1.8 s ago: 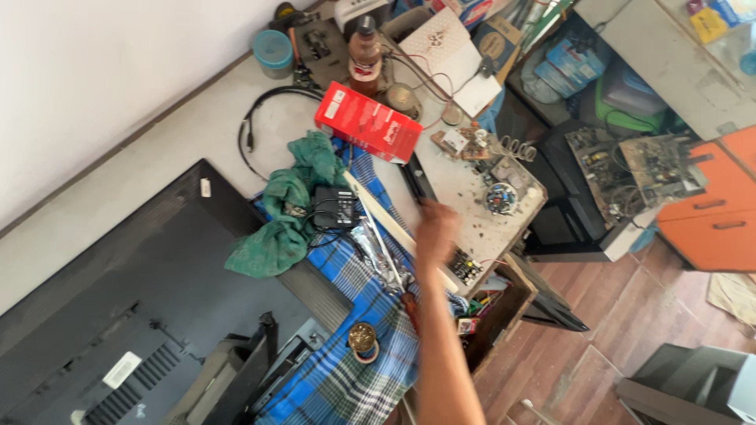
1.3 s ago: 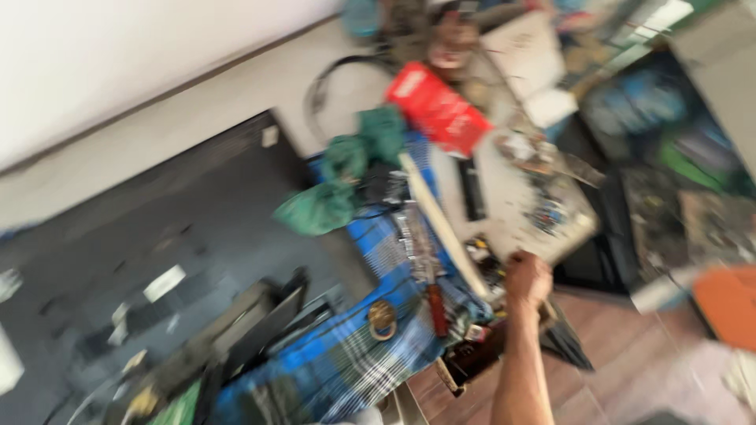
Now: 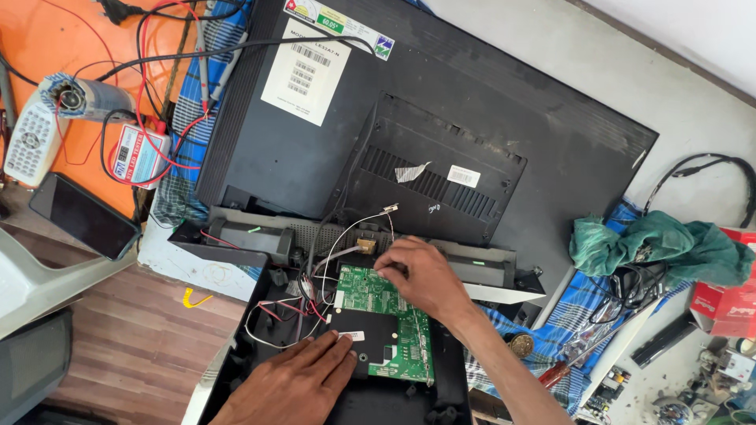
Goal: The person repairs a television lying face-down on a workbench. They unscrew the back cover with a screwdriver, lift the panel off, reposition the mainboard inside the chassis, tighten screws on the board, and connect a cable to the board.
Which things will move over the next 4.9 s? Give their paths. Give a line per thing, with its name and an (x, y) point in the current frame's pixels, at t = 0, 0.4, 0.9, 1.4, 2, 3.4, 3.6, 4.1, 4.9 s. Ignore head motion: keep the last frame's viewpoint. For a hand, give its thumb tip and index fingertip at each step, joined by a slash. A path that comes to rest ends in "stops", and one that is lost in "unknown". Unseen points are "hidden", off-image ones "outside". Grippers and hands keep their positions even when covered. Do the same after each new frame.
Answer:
left hand: (333, 384)/(346, 353) (335, 385)/(348, 353) (333, 386)/(348, 353) (329, 393)/(348, 351) (260, 359)/(271, 346) (280, 413)/(296, 347) outside/(328, 384) (296, 415)/(334, 367) (285, 422)/(336, 366)
right hand: (379, 272)/(379, 268) (367, 276)/(367, 270) (368, 278)/(366, 273) (363, 282)/(369, 276) (365, 281)/(370, 275) (408, 337)/(412, 327) (394, 349)/(396, 338) (363, 355)/(365, 349) (365, 359)/(365, 353)

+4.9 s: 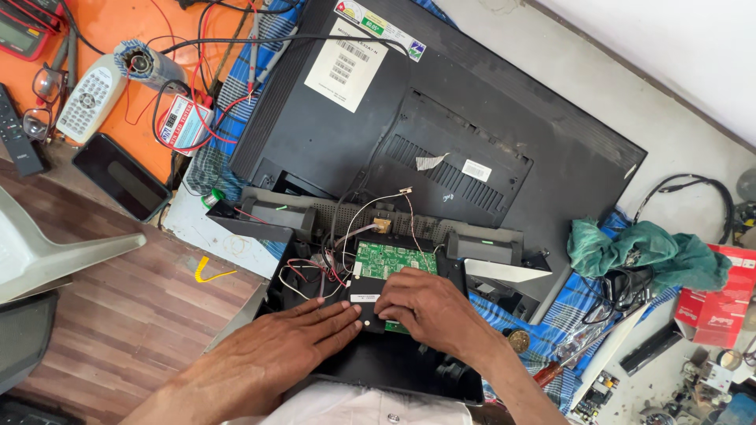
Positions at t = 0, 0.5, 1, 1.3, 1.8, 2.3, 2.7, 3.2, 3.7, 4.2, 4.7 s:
long screwdriver with orange-red handle: (572, 352) (572, 352) (572, 352) (572, 352) (572, 352) (562, 361) (650, 419) (584, 329) (464, 166) (455, 159) (453, 161)
left hand: (305, 368)/(357, 320) (291, 372)/(358, 322) (282, 388)/(366, 325) (278, 394)/(369, 330) (299, 374)/(363, 322) (301, 394)/(360, 317) (286, 390)/(368, 326) (285, 381)/(371, 324) stops
right hand: (383, 316)/(383, 311) (382, 318)/(382, 312) (381, 320)/(385, 313) (385, 313)/(384, 311) (483, 261)/(481, 258) (537, 364)/(551, 369) outside unknown

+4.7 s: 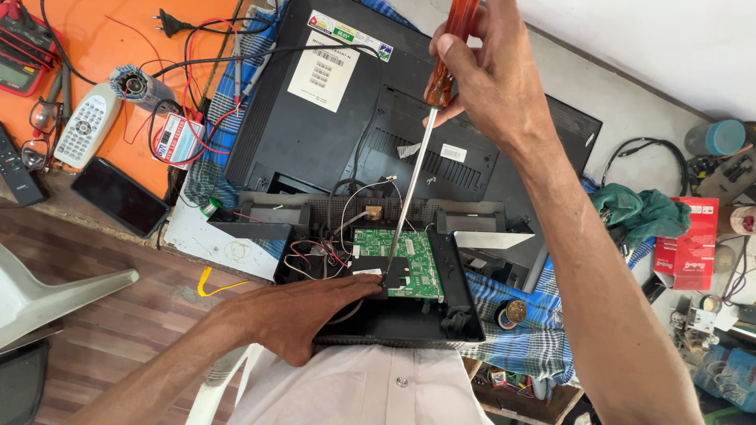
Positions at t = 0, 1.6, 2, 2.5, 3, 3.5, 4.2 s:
long screwdriver with orange-red handle: (430, 124) hidden hidden (412, 142) (414, 150) (414, 141) (413, 139)
left hand: (306, 349)/(377, 287) (389, 275)/(380, 271) (387, 275)/(380, 272) (381, 275)/(378, 273) (374, 312)/(383, 273) (377, 301)/(375, 224) (377, 303)/(382, 234)

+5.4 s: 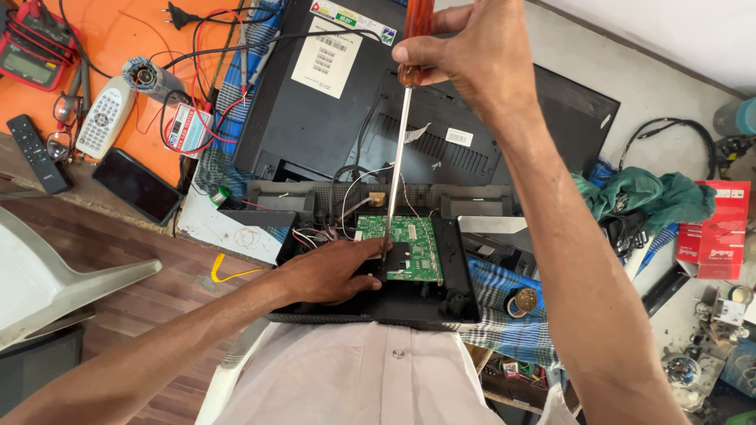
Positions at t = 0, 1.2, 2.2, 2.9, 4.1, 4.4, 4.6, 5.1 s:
long screwdriver with orange-red handle: (405, 111) (434, 92) (304, 57) (289, 75) (306, 84) (325, 81) stops
left hand: (377, 287)/(388, 247) (378, 225)/(384, 231) (300, 213)/(306, 222) (287, 209)/(295, 218) (270, 201)/(276, 206) (277, 199)/(282, 202) stops
right hand: (405, 48)/(424, 4) (471, 49)/outside (660, 315)/(660, 326) (640, 254)/(650, 242) (378, 216)/(376, 212) stops

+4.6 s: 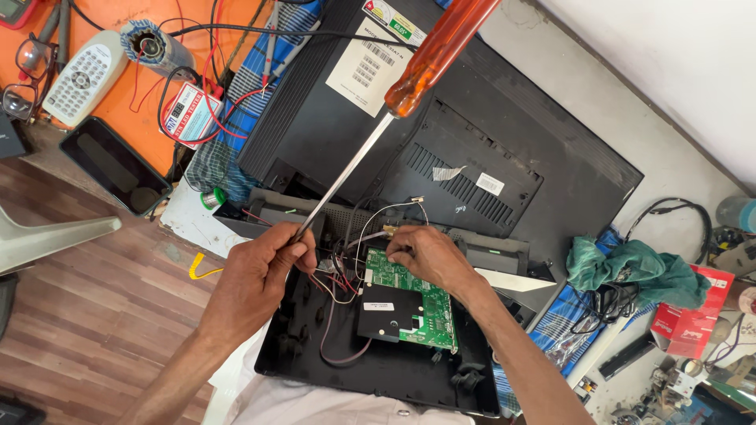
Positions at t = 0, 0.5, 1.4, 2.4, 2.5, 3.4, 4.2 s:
long screwdriver with orange-red handle: (385, 123) (381, 120) (398, 128) (497, 129) (473, 124) (404, 125) (406, 127)
left hand: (303, 247)/(308, 249) (305, 246)/(309, 251) (312, 246)/(315, 249) (410, 234)/(408, 238) (417, 237)/(414, 240) (400, 230)/(396, 236) (401, 232)/(398, 237)
right hand: (392, 260)/(393, 255) (393, 261)/(395, 256) (389, 261)/(391, 254) (537, 116)/(552, 57) (524, 76)/(546, 21) (390, 85)/outside (395, 83)/outside

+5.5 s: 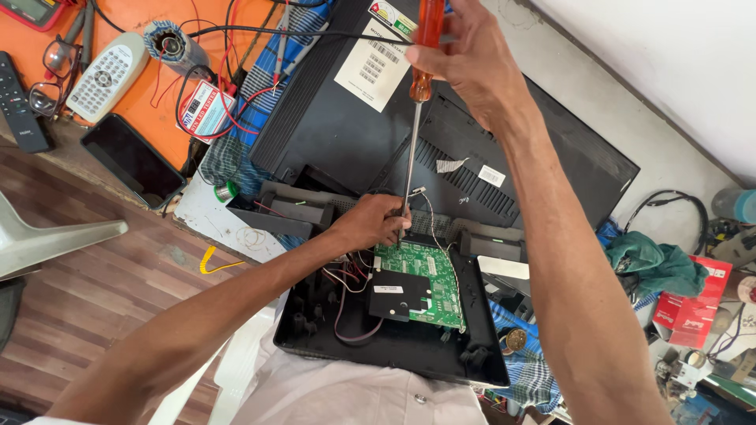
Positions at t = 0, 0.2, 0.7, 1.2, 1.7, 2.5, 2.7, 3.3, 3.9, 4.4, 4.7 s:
long screwdriver with orange-red handle: (417, 116) (417, 116) (409, 116) (425, 117) (432, 116) (446, 119) (444, 119) (448, 122) (446, 121) (440, 120) (437, 120)
right hand: (410, 59)/outside (416, 55)/outside (394, 50)/(413, 8) (424, 53)/(444, 19) (430, 60)/(451, 9) (449, 67)/(470, 0) (448, 62)/outside (456, 67)/(476, 9) (448, 56)/(470, 2) (440, 66)/(466, 3) (436, 68)/outside

